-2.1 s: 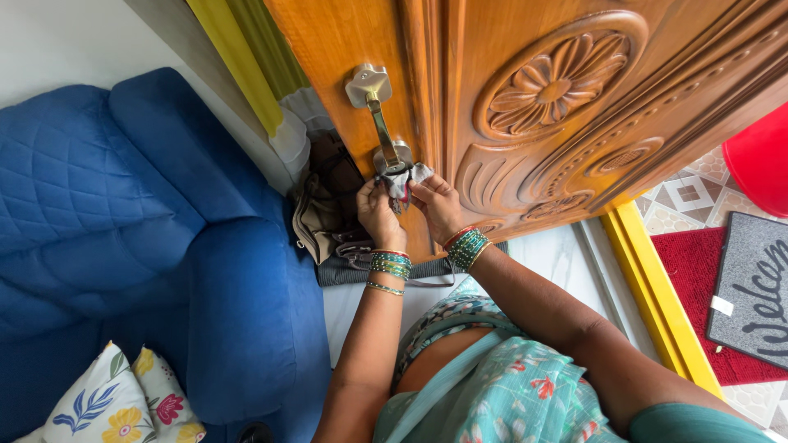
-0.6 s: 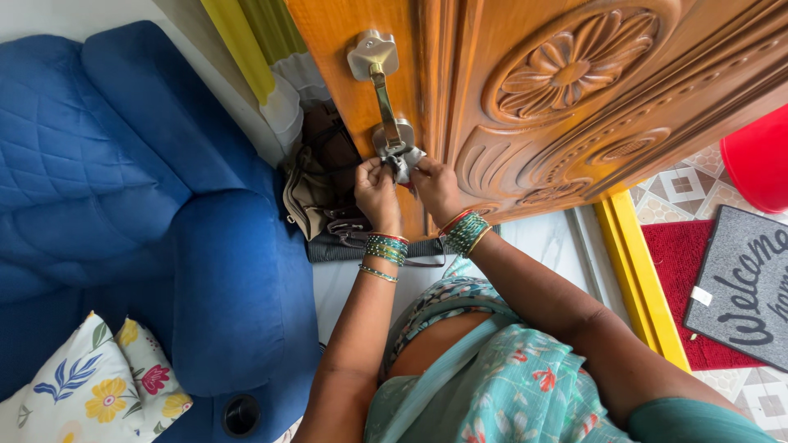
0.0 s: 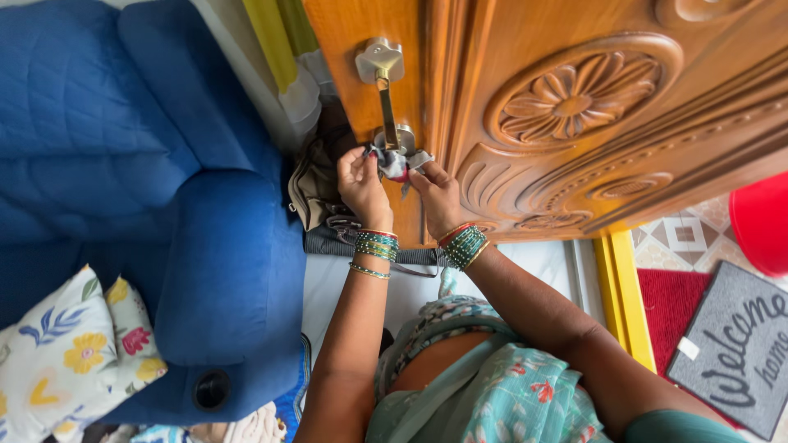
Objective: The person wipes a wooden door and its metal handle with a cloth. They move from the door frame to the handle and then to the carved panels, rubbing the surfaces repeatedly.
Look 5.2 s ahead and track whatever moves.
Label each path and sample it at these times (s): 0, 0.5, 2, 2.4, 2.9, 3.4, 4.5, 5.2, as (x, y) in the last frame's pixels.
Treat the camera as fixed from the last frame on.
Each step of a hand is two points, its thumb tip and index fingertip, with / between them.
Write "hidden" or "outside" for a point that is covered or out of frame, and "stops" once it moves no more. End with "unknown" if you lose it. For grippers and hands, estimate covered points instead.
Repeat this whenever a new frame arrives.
grey, white and red patterned cloth: (398, 164) (388, 151) (368, 177) (358, 34) (367, 49) (374, 27) (369, 38) (371, 67)
left hand: (371, 155)/(365, 150) (372, 138)/(369, 131) (342, 159)/(344, 155) (357, 61)/(352, 30) (359, 64)/(352, 41) (370, 60)/(376, 31) (368, 53)/(361, 32) (362, 63)/(346, 53)
right hand: (413, 173)/(409, 165) (418, 159)/(420, 148) (431, 143)/(416, 132) (378, 64)/(368, 19) (383, 59)/(390, 31) (393, 62)/(386, 29) (393, 66)/(393, 28) (395, 72)/(405, 61)

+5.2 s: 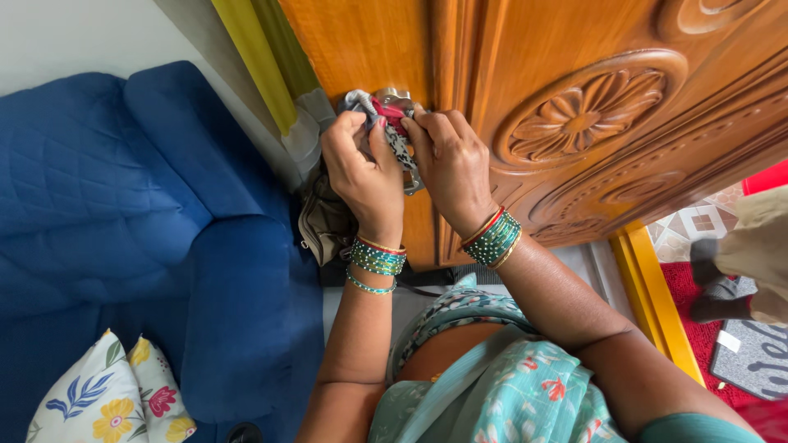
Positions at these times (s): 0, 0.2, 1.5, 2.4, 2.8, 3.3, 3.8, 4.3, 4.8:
grey, white and red patterned cloth: (385, 124) (388, 130) (394, 133) (400, 174) (407, 187) (401, 165) (402, 152) (403, 166) (407, 174)
left hand: (376, 121)/(360, 114) (374, 130)/(362, 124) (390, 147)/(392, 135) (398, 188)/(405, 173) (405, 199)/(408, 194) (372, 181)/(367, 172) (399, 162)/(389, 147) (400, 179)/(391, 164) (404, 186)/(393, 177)
right hand: (409, 125)/(418, 114) (410, 128)/(419, 120) (410, 151)/(407, 135) (416, 175)/(416, 169) (418, 186)/(418, 181) (426, 170)/(429, 150) (401, 160)/(416, 146) (403, 170)/(419, 159) (409, 180)/(417, 170)

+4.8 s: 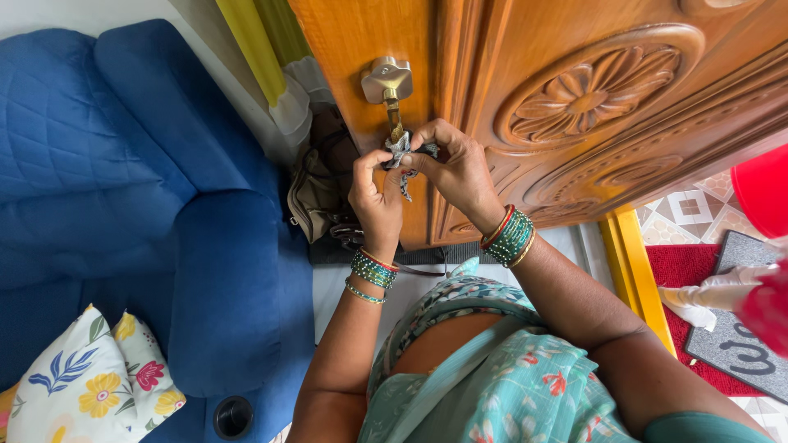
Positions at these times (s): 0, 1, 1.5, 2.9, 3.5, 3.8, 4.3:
grey, white and red patterned cloth: (403, 153) (401, 159) (404, 160) (407, 181) (496, 154) (534, 90) (522, 113)
left hand: (399, 165)/(387, 155) (393, 168)/(387, 164) (392, 168)/(389, 165) (408, 188)/(403, 181) (484, 176)/(476, 161) (520, 137)/(521, 94) (517, 151)/(512, 117)
right hand: (404, 160)/(413, 149) (407, 173)/(418, 159) (409, 171)/(418, 155) (419, 197)/(416, 181) (514, 160)/(515, 146) (530, 135)/(548, 90) (523, 153)/(533, 107)

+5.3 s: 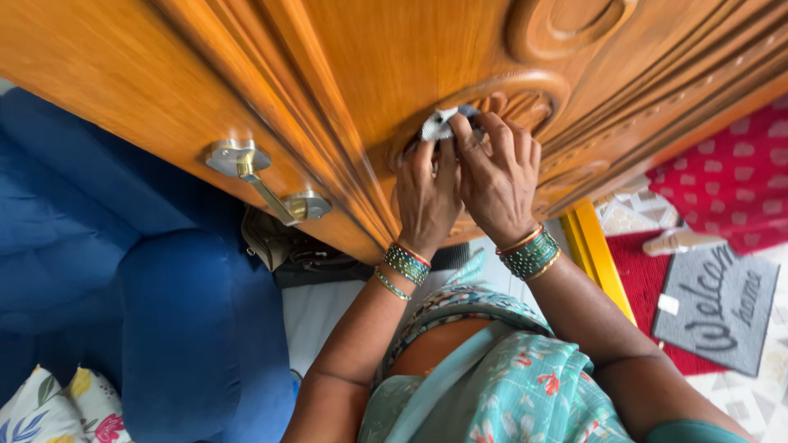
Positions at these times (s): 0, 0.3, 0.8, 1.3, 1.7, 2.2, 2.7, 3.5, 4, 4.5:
grey, white and red patterned cloth: (445, 126) (458, 120) (450, 120) (471, 111) (497, 104) (507, 98) (474, 108) (433, 136) (421, 146) (412, 166)
left hand: (461, 159)/(448, 128) (478, 152)/(461, 121) (470, 148)/(451, 119) (488, 147)/(478, 114) (502, 143)/(506, 105) (506, 145)/(508, 103) (485, 140)/(456, 122) (442, 160)/(423, 148) (436, 185)/(417, 158) (433, 199)/(408, 173)
right hand: (457, 148)/(455, 114) (482, 145)/(476, 107) (473, 157)/(468, 113) (496, 145)/(494, 105) (516, 141)/(522, 100) (514, 149)/(517, 103) (476, 163)/(472, 113) (443, 177)/(430, 135) (437, 187)/(421, 146) (424, 201)/(410, 166)

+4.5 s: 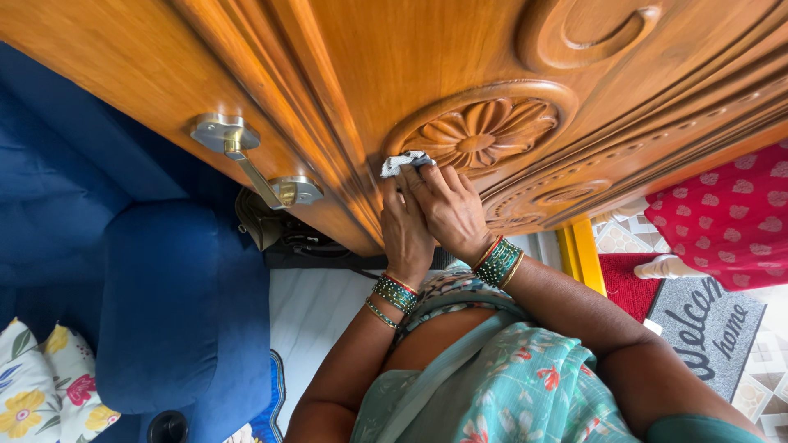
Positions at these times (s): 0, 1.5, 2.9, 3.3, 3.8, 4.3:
grey, white and red patterned cloth: (406, 164) (430, 178) (456, 179) (464, 178) (457, 180) (487, 175)
left hand: (425, 199)/(402, 170) (433, 214)/(424, 180) (448, 217)/(451, 182) (457, 216)/(459, 181) (456, 214)/(456, 180) (474, 211)/(480, 175)
right hand: (414, 200)/(404, 163) (440, 214)/(433, 175) (479, 211)/(460, 176) (485, 214)/(471, 177) (478, 211)/(468, 176) (505, 198)/(498, 171)

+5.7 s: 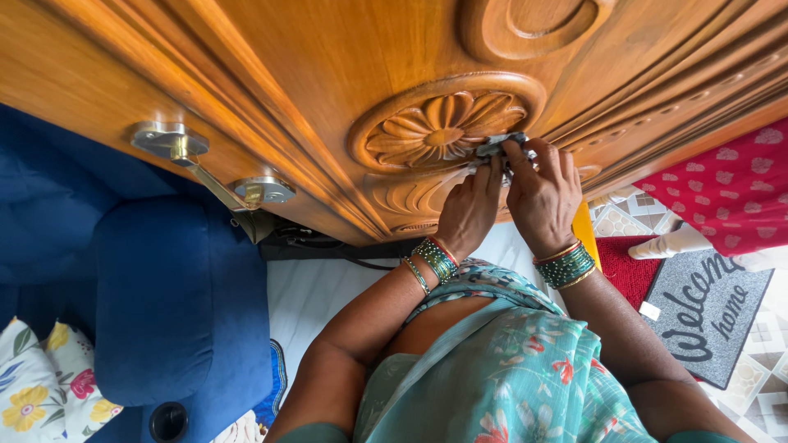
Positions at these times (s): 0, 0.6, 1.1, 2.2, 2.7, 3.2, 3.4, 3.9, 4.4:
grey, white and red patterned cloth: (502, 150) (513, 124) (492, 111) (424, 118) (398, 163) (374, 246) (370, 258) (356, 275) (386, 272)
left hand: (491, 189)/(494, 151) (506, 179)/(508, 136) (500, 167)/(497, 126) (439, 168)/(420, 144) (417, 197)/(397, 172) (338, 236)/(331, 231) (346, 242)/(338, 232) (341, 252)/(339, 246) (372, 281)/(373, 256)
right hand: (520, 168)/(508, 140) (519, 152)/(521, 117) (494, 142)/(500, 105) (421, 160)/(409, 117) (411, 196)/(389, 167) (405, 234)/(411, 224) (389, 258)/(389, 252) (379, 281)/(378, 258) (404, 276)/(396, 266)

